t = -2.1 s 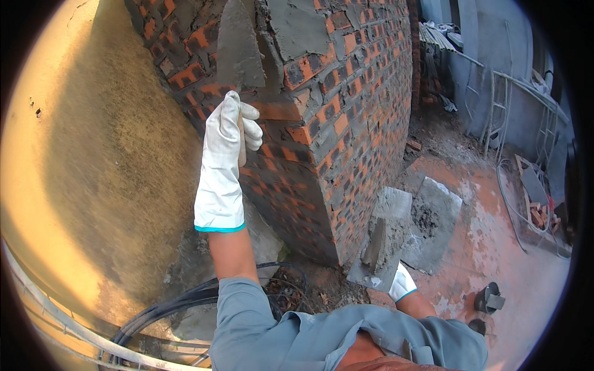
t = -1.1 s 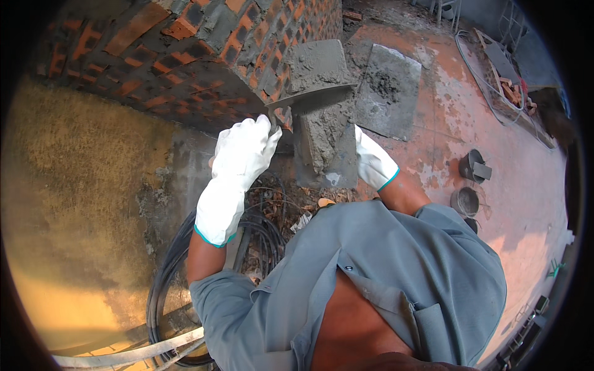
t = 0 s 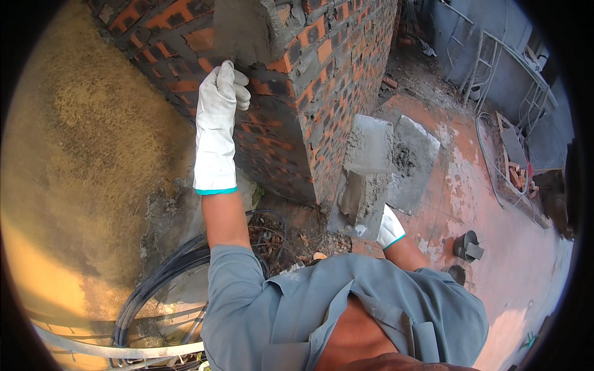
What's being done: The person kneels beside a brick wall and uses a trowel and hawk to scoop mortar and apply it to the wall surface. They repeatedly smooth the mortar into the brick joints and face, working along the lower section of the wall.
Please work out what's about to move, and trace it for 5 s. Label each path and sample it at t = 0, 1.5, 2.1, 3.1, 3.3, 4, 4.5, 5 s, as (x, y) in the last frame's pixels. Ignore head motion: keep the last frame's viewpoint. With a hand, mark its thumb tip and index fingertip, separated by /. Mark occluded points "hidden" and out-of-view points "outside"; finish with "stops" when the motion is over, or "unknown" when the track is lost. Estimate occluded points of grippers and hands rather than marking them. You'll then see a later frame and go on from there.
pointed trowel with wooden handle: (238, 45) (333, 151) (381, 188) (392, 163) (399, 175) (350, 110) (276, 16) outside
rectangular mortar hawk: hidden (385, 192) (385, 176) (381, 179) (389, 178) (371, 189) (378, 193) (399, 190)
left hand: (224, 63)/(241, 80) (323, 169)/(311, 170) (386, 209)/(379, 213) (396, 197)/(393, 196) (395, 207)/(389, 195) (336, 156)/(333, 141) (292, 42)/(282, 52) outside

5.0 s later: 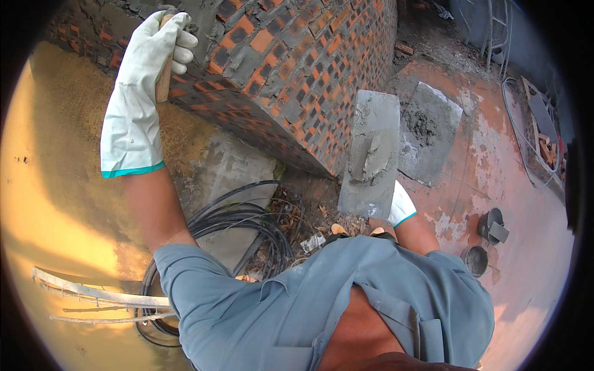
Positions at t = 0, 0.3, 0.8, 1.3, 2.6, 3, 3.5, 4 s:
pointed trowel with wooden handle: (181, 14) (211, 38) (311, 104) (326, 139) (231, 103) (215, 74) (197, 86) (219, 114)
rectangular mortar hawk: (371, 155) (362, 152) (361, 151) (356, 146) hidden hidden hidden hidden
left hand: (186, 18)/(189, 23) (215, 56)/(210, 64) (300, 131)/(288, 125) (330, 171)/(329, 174) (229, 120)/(224, 118) (211, 92)/(228, 100) (197, 100)/(215, 106) (219, 134)/(233, 137)
right hand: (372, 159)/(356, 153) (365, 150)/(349, 150) (370, 138)/(355, 140) (368, 138)/(352, 141) unknown

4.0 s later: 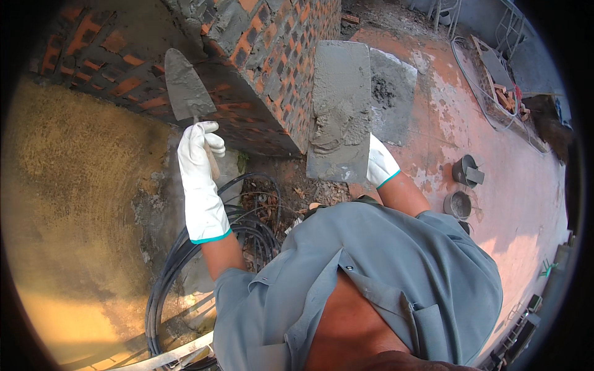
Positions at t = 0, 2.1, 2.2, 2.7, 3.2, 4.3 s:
pointed trowel with wooden handle: (191, 100) (272, 149) (268, 128) (169, 51) (146, 46) (320, 119)
rectangular mortar hawk: hidden hidden (302, 87) (323, 106) (270, 38) (368, 74)
left hand: (195, 126)/(213, 127) (256, 165)/(246, 153) (247, 149)/(239, 141) (175, 73)/(184, 74) (150, 76)/(163, 73) (316, 140)/(316, 137)

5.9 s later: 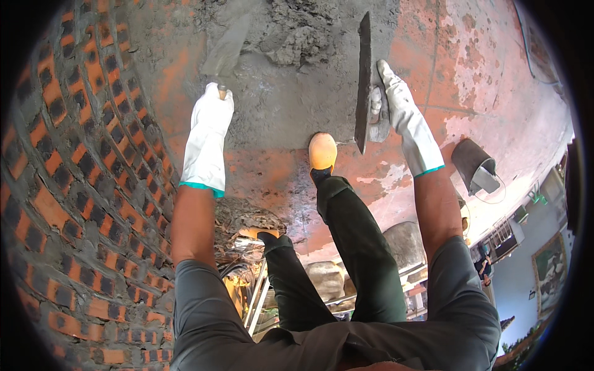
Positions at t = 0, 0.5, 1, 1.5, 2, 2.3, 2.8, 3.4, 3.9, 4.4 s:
pointed trowel with wooden handle: (225, 60) (268, 60) (248, 69) (298, 103) (318, 280) (249, 326) (222, 363) (207, 363) outside outside
rectangular mortar hawk: (364, 83) (341, 90) (335, 78) (387, 132) (355, 180) (376, 296) outside outside outside outside
left hand: (231, 92)/(224, 92) (269, 80)/(259, 77) (262, 92)/(256, 96) (315, 148)/(303, 149) (330, 324)/(303, 307) (266, 345)/(256, 338) (248, 366)/(230, 345) (225, 365)/(222, 357) outside outside
right hand: (374, 61)/(368, 80) (353, 69)/(346, 87) (351, 62)/(344, 79) (403, 126)/(381, 117) (362, 210)/(333, 190) (352, 315)/(328, 286) outside/(329, 368) outside outside outside

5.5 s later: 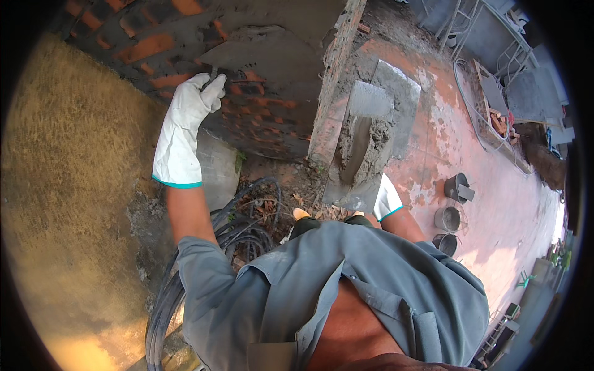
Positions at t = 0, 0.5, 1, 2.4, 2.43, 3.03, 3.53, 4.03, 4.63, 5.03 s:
pointed trowel with wooden handle: (251, 56) (259, 102) (228, 57) (349, 150) (343, 144) (365, 133) (293, 111) (332, 146) (271, 107) (257, 78)
rectangular mortar hawk: (360, 147) (360, 151) (360, 155) (366, 149) (368, 149) (383, 137) (366, 157) (348, 159) (355, 169) (360, 165)
left hand: (224, 77)/(221, 89) (246, 117)/(231, 125) (197, 76)/(189, 83) (352, 188)/(341, 177) (349, 191)/(339, 183) (372, 172)/(366, 171) (310, 155)/(297, 148) (307, 168)/(291, 163) (257, 118)/(240, 117) (235, 92)/(216, 94)
right hand: (368, 158)/(351, 155) (366, 156)/(349, 155) (369, 157)/(352, 158) (383, 160)/(365, 163) (384, 160)/(366, 164) (370, 131)/(354, 136) (372, 157)/(355, 161) (372, 163)/(352, 168) (364, 173)/(345, 177) (369, 174)/(350, 175)

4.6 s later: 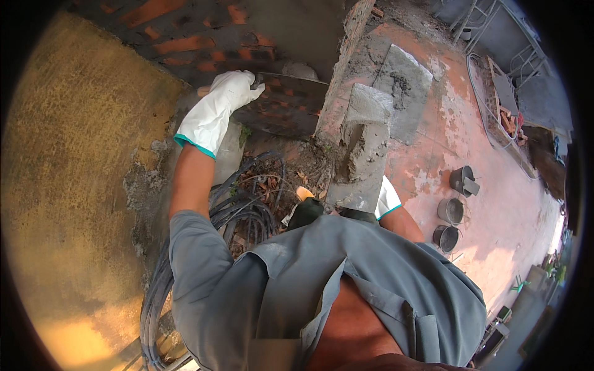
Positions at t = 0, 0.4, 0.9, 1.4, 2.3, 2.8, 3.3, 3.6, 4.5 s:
pointed trowel with wooden handle: (277, 79) (263, 48) (285, 69) (334, 72) (379, 141) (360, 131) (284, 120) (282, 98) (262, 103)
rectangular mortar hawk: (362, 148) (367, 144) (368, 148) (364, 147) (381, 144) (368, 150) (373, 165) stops
left hand: (261, 90)/(244, 88) (239, 61)/(219, 63) (262, 79)/(245, 78) (306, 94)/(284, 89) (376, 179)/(367, 166) (322, 150)/(315, 140) (265, 129)/(256, 126) (264, 108)/(251, 105) (242, 110)/(232, 106)
right hand: (371, 153)/(351, 156) (376, 154)/(356, 154) (373, 153)/(353, 152) (375, 155)/(354, 154) (389, 155)/(376, 150) (385, 154)/(371, 145) (370, 163)/(357, 163) (375, 167)/(362, 165) (369, 166)/(355, 164)

